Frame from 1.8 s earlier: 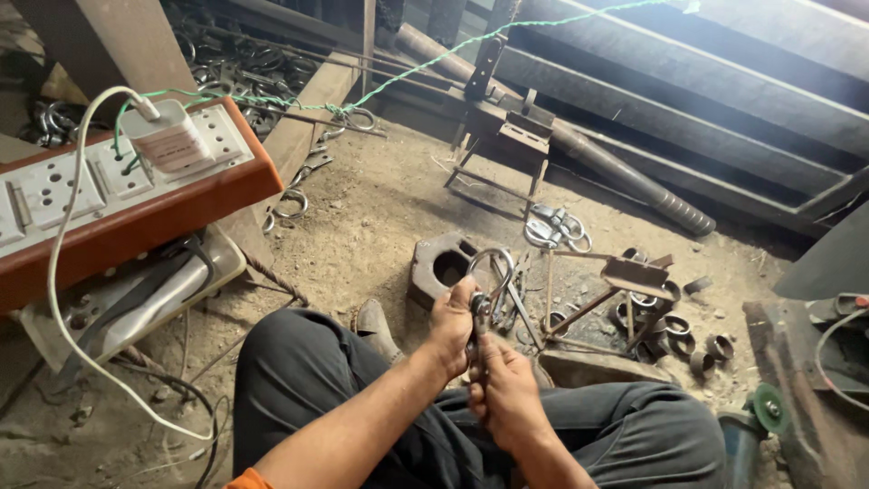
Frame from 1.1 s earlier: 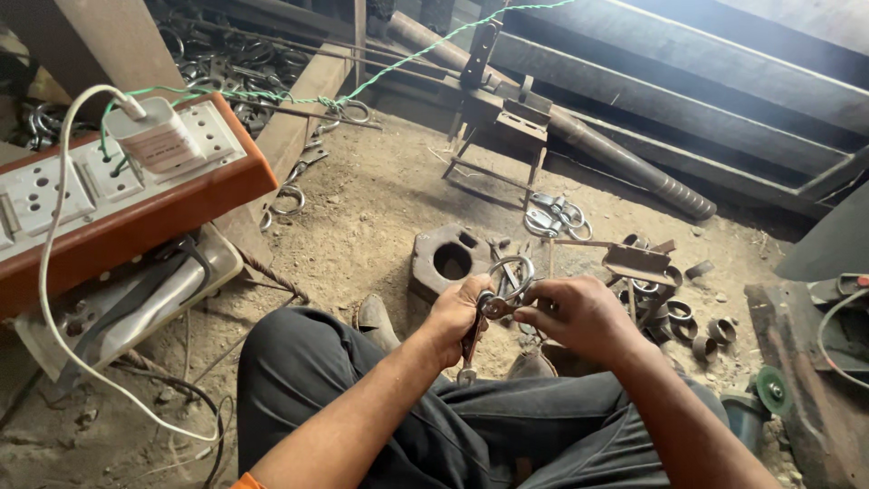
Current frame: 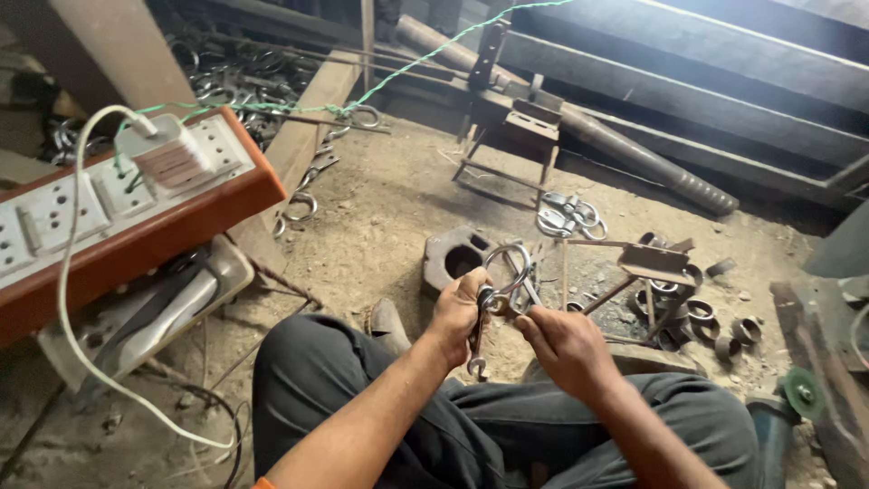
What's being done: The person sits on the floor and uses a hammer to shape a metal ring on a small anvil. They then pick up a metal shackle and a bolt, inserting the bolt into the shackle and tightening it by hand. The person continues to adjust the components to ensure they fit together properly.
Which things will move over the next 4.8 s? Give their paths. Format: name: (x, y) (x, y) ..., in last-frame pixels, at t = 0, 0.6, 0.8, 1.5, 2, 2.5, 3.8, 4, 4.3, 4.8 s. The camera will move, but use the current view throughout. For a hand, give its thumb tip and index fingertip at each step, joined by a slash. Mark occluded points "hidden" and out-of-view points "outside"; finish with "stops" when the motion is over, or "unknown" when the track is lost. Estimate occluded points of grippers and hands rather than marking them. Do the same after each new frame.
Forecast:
steel ring shackle with bolt: (501, 280) (498, 290) (492, 278) (490, 283) (485, 281) (475, 269) (501, 290) (499, 284) (492, 278) (491, 282)
dark open-end wrench: (521, 318) (513, 313) (503, 318) (509, 307) (501, 311) (475, 317) (516, 311) (514, 308) (500, 312) (483, 321)
silver steel wrench: (478, 349) (456, 356) (466, 349) (449, 354) (456, 343) hidden (446, 359) (456, 354) stops
left hand: (483, 270)/(491, 288) (481, 276)/(488, 292) (475, 269)/(479, 283) (476, 273)/(480, 289) (471, 272)/(477, 285) (459, 263)/(467, 273) (486, 286)/(493, 297) (486, 279)/(490, 291) (477, 271)/(481, 281) (477, 271)/(480, 281)
right hand: (521, 322)/(535, 340) (512, 315)/(539, 327) (501, 316)/(509, 342) (511, 309)/(531, 319) (500, 311)/(509, 330) (483, 317)/(479, 342) (514, 310)/(530, 319) (513, 308)/(528, 320) (500, 311)/(513, 337) (487, 323)/(481, 352)

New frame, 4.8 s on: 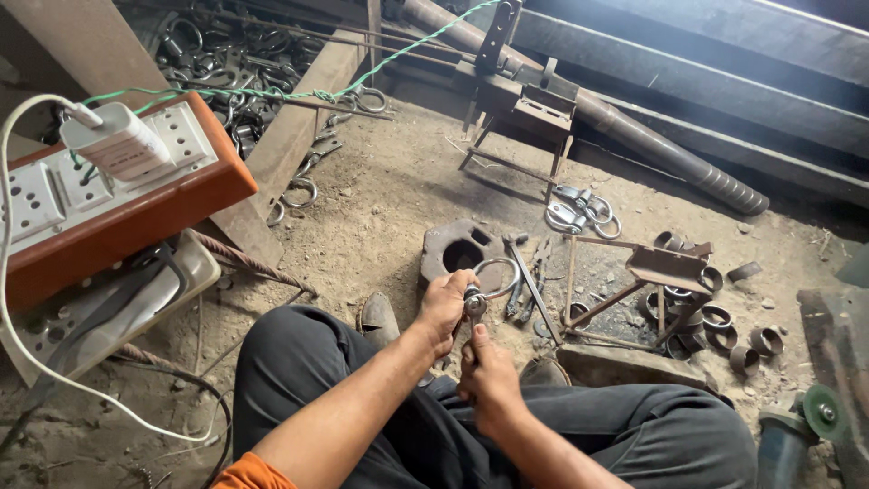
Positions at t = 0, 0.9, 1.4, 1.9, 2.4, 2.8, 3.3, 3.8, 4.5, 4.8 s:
steel ring shackle with bolt: (487, 287) (492, 289) (492, 290) (490, 287) (513, 289) (524, 289) (516, 291) (491, 279) (482, 278) (474, 275)
dark open-end wrench: (477, 327) (504, 318) (494, 323) (484, 323) (546, 280) (562, 279) (552, 277) (521, 297) (508, 316) (495, 318)
silver steel wrench: (445, 355) (448, 360) (447, 357) hidden hidden hidden hidden (482, 357) (475, 358) (482, 352)
left hand: (472, 274)/(476, 285) (477, 281)/(483, 294) (473, 277)/(480, 287) (468, 269)/(477, 282) (507, 277)/(509, 291) (526, 296)/(518, 302) (521, 291)/(514, 302) (481, 271)/(492, 281) (475, 273)/(482, 265) (466, 270)/(472, 263)
right hand: (481, 330)/(472, 359) (499, 317)/(515, 334) (494, 320)/(501, 347) (490, 321)/(490, 355) (536, 290)/(527, 285) (543, 285)/(537, 287) (531, 286)/(523, 283) (526, 300)/(523, 313) (506, 316)/(519, 343) (499, 317)/(499, 348)

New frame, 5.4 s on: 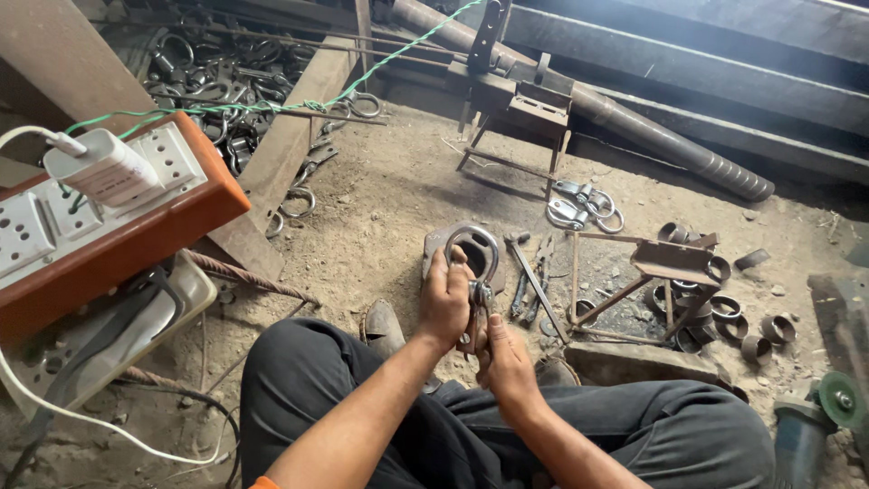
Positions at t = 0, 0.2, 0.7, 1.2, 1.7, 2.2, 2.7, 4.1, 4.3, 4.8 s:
steel ring shackle with bolt: (474, 270) (470, 267) (488, 285) (470, 282) (470, 276) (490, 271) (470, 265) (479, 276) (489, 274) (474, 269)
dark open-end wrench: (487, 319) (509, 310) (510, 319) (493, 323) (488, 323) (490, 331) (502, 313) (498, 325) (494, 335) (504, 315)
silver steel wrench: (475, 348) (472, 347) (468, 372) (456, 371) (462, 363) (458, 357) (453, 350) (469, 364) (466, 361) (457, 355)
left hand: (458, 265)/(464, 255) (458, 265)/(467, 255) (478, 278)/(488, 275) (462, 275)/(466, 268) (453, 273)/(460, 265) (466, 265)/(471, 259) (453, 263)/(463, 255) (462, 270)/(471, 264) (465, 272)/(475, 264) (456, 264)/(465, 258)
right hand: (500, 317)/(485, 350) (513, 314)/(521, 348) (504, 316)/(526, 334) (496, 322)/(503, 353) (494, 321)/(495, 355) (501, 327)/(487, 360) (513, 320)/(514, 353) (506, 322)/(506, 357) (507, 335)/(495, 376) (507, 312)/(522, 346)

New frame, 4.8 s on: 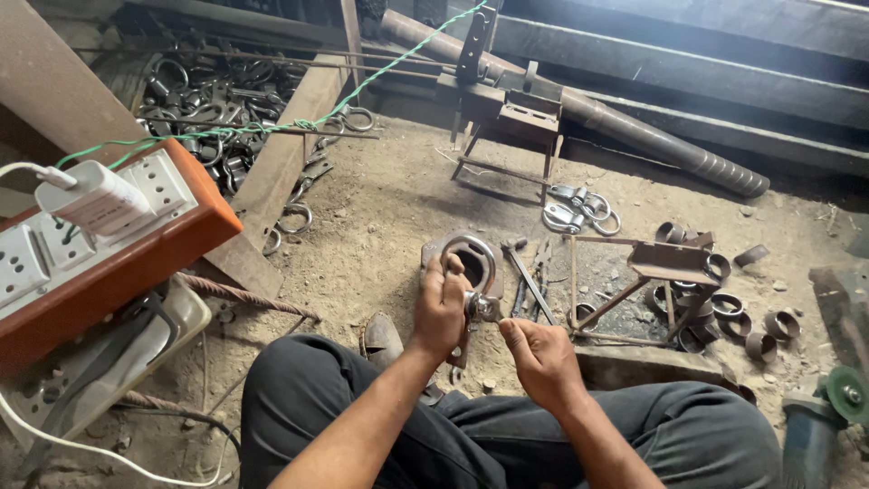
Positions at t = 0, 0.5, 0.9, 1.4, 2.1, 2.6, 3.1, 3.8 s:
steel ring shackle with bolt: (471, 277) (484, 296) (476, 285) (492, 287) (474, 280) (489, 281) (476, 282) (489, 283)
dark open-end wrench: (502, 322) (506, 331) (495, 331) (497, 337) (500, 325) (492, 339) (506, 324) (493, 337)
silver steel wrench: (458, 364) (449, 391) (453, 380) (458, 378) (465, 374) (469, 377) (472, 379) hidden
left hand: (453, 273)/(462, 267) (474, 292)/(485, 291) (460, 280)/(468, 276) (471, 280)/(469, 274) stops
right hand: (506, 320)/(522, 353) (504, 330)/(522, 349) (499, 328)/(503, 365) (504, 332)/(500, 369) (497, 323)/(513, 355) (504, 334)/(496, 369) (505, 326)/(527, 350) (501, 335)/(492, 367)

